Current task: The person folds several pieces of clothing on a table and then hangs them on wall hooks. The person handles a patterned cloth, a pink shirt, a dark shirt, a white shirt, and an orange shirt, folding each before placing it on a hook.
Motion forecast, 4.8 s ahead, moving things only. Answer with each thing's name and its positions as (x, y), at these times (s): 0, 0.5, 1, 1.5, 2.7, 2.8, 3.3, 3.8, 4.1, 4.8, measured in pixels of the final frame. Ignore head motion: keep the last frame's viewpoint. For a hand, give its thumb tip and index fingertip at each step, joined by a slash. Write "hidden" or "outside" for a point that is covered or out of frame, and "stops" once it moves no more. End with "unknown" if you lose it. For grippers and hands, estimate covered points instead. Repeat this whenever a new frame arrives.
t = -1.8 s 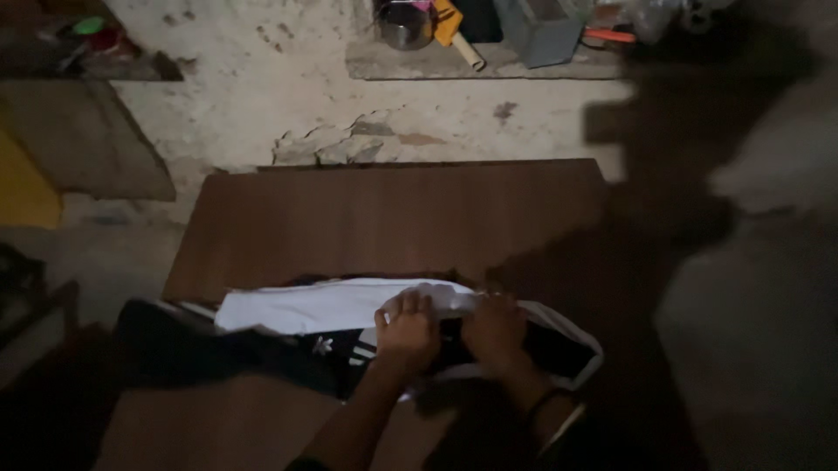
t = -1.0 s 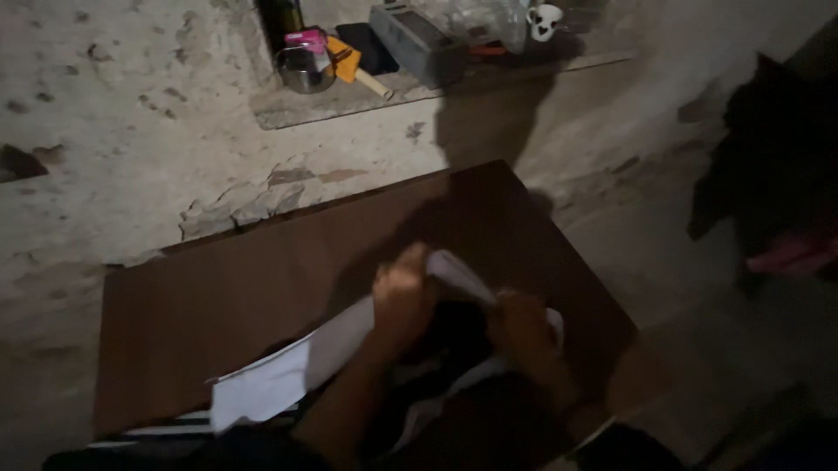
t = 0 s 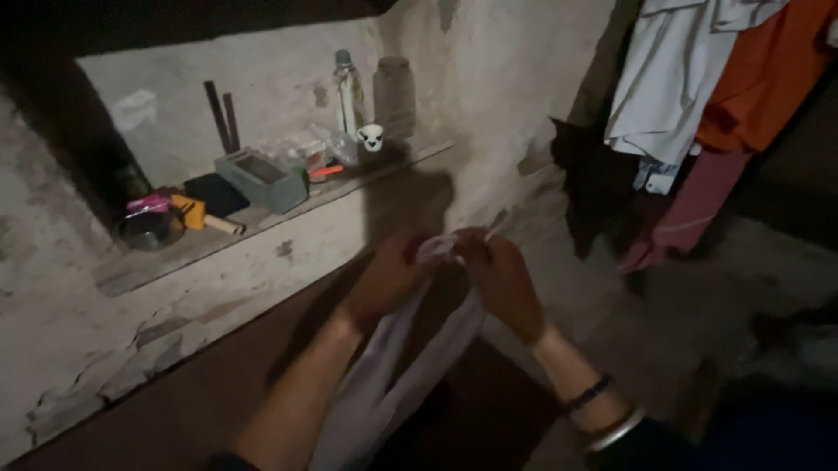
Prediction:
pale lavender garment: (386, 360) (474, 249) (619, 177) (732, 107) outside outside outside outside outside outside
left hand: (450, 254)/(447, 240) (556, 132)/(548, 126) (747, 26)/(726, 33) outside outside outside outside outside outside outside
right hand: (464, 245)/(454, 253) (578, 138)/(575, 128) (750, 27)/(733, 21) outside outside outside outside outside outside outside

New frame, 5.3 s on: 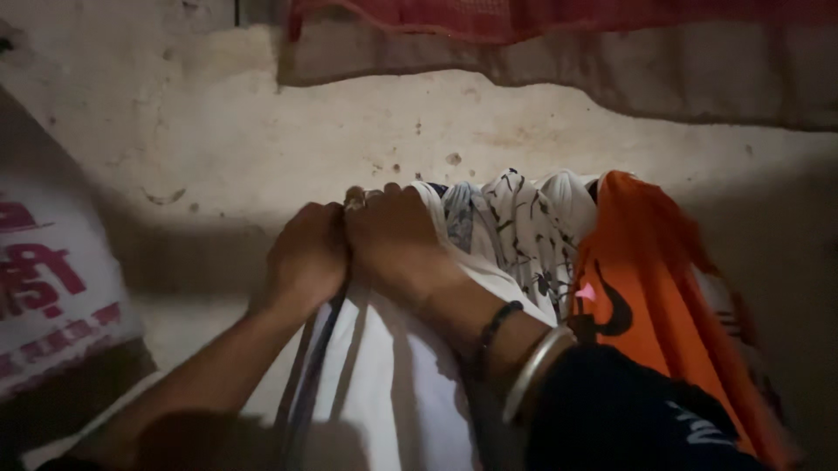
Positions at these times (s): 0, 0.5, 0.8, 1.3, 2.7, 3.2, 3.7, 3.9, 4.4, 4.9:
pale lavender garment: (412, 366) (422, 399) (409, 437) outside stops
left hand: (340, 219)/(346, 225) (337, 217)/(321, 189) (331, 251)/(299, 193) outside/(229, 372) unknown
right hand: (355, 229)/(359, 212) (362, 199)/(389, 209) (371, 225)/(397, 201) outside/(383, 350) unknown

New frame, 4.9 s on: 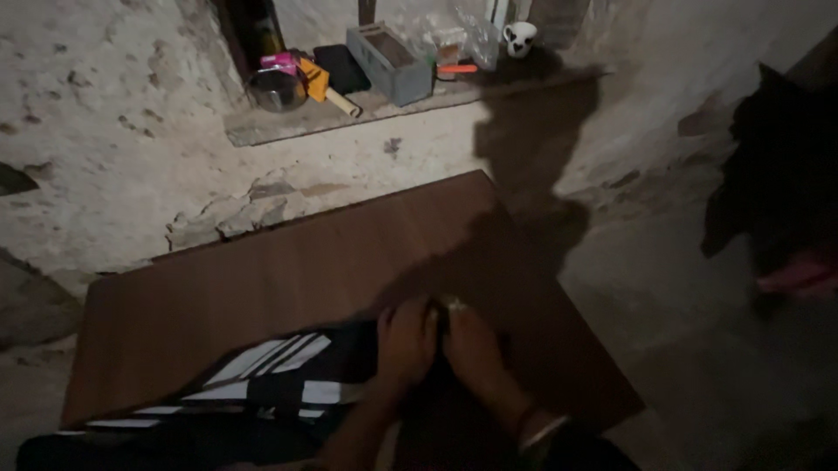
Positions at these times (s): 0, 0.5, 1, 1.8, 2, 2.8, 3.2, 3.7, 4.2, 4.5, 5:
black garment with white stripes: (295, 386) (325, 366) (503, 295) outside outside hidden hidden hidden hidden hidden outside
left hand: (433, 317)/(429, 301) (428, 238)/(413, 231) (553, 189)/(549, 163) outside outside unknown
right hand: (449, 327)/(445, 308) (441, 285)/(447, 286) (562, 207)/(579, 187) outside outside unknown

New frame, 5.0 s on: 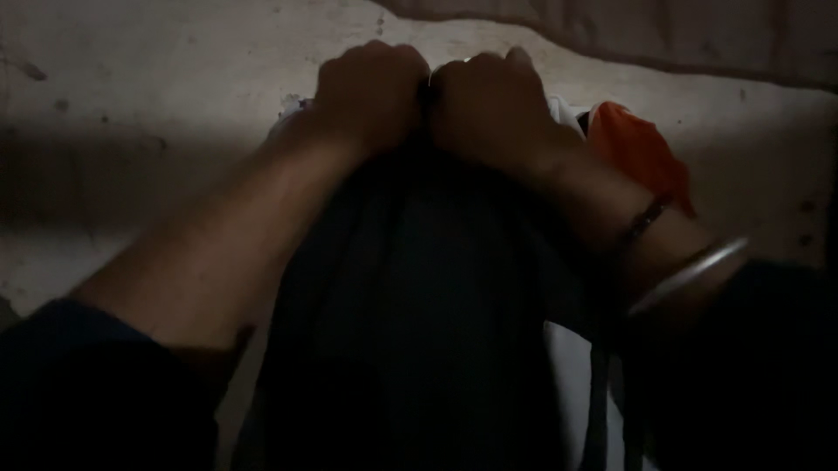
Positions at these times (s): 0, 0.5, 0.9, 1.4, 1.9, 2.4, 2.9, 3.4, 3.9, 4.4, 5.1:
black garment with white stripes: (432, 314) (441, 312) (409, 288) (370, 293) (371, 300) (343, 307) (361, 321) (351, 333) (305, 383) (295, 441) (295, 441)
left hand: (422, 97)/(414, 98) (427, 103)/(422, 105) (388, 73)/(394, 97) (340, 111)/(329, 121) (341, 118)/(339, 116) (314, 143)/(329, 149) (319, 127)/(335, 133) (338, 130)/(319, 101) (357, 169)/(313, 104) (502, 329)/(414, 204) unknown
right hand: (435, 102)/(450, 104) (458, 107)/(458, 125) (429, 81)/(411, 59) (375, 103)/(384, 102) (364, 120)/(367, 110) (325, 153)/(316, 146) (351, 168)/(357, 148) (353, 138)/(373, 146) (423, 145)/(418, 143) (625, 335)/(584, 225) unknown

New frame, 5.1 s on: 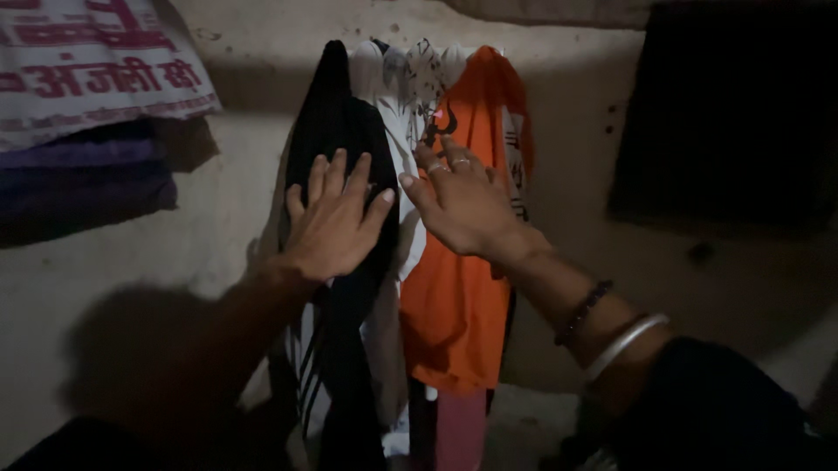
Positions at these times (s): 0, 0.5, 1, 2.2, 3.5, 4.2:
black garment with white stripes: (340, 268) (340, 268) (340, 268) (340, 268) (340, 268) (343, 217)
bunch of orange, white and patterned clothes: (452, 262) (452, 262) (452, 262) (452, 262) (452, 262) (444, 206)
left hand: (388, 196)/(360, 157) (396, 269)/(350, 213) (371, 352)/(308, 263) (337, 352)/(270, 276) (404, 194)/(364, 157) (410, 169)/(348, 131)
right hand: (409, 180)/(425, 147) (426, 250)/(443, 198) (432, 311)/(456, 237) (454, 316)/(477, 251) (428, 187)/(452, 163) (447, 159)/(485, 142)

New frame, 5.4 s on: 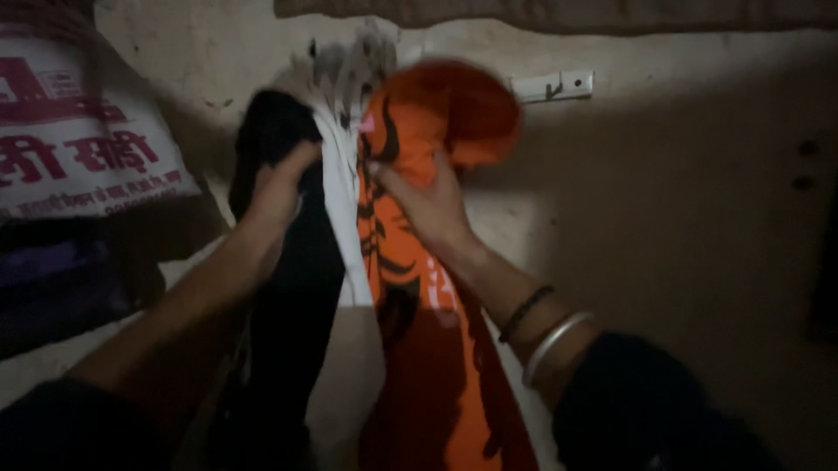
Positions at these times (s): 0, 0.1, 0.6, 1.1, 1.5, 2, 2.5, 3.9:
black garment with white stripes: (288, 288) (285, 288) (302, 266) (306, 225) (309, 237) (245, 278) (209, 385) hidden
bunch of orange, white and patterned clothes: (399, 262) (394, 262) (400, 243) (421, 226) (405, 242) (358, 253) (312, 343) hidden
left hand: (310, 147)/(315, 156) (312, 155)/(312, 171) (317, 100)/(312, 101) (333, 56)/(351, 48) (314, 92)/(304, 90) (260, 117)/(261, 113) (194, 230)/(190, 188) unknown
right hand: (375, 164)/(387, 145) (372, 174)/(380, 155) (381, 123)/(385, 117) (409, 69)/(451, 44) (378, 112)/(381, 104) (337, 151)/(337, 133) (282, 248)/(282, 228) unknown

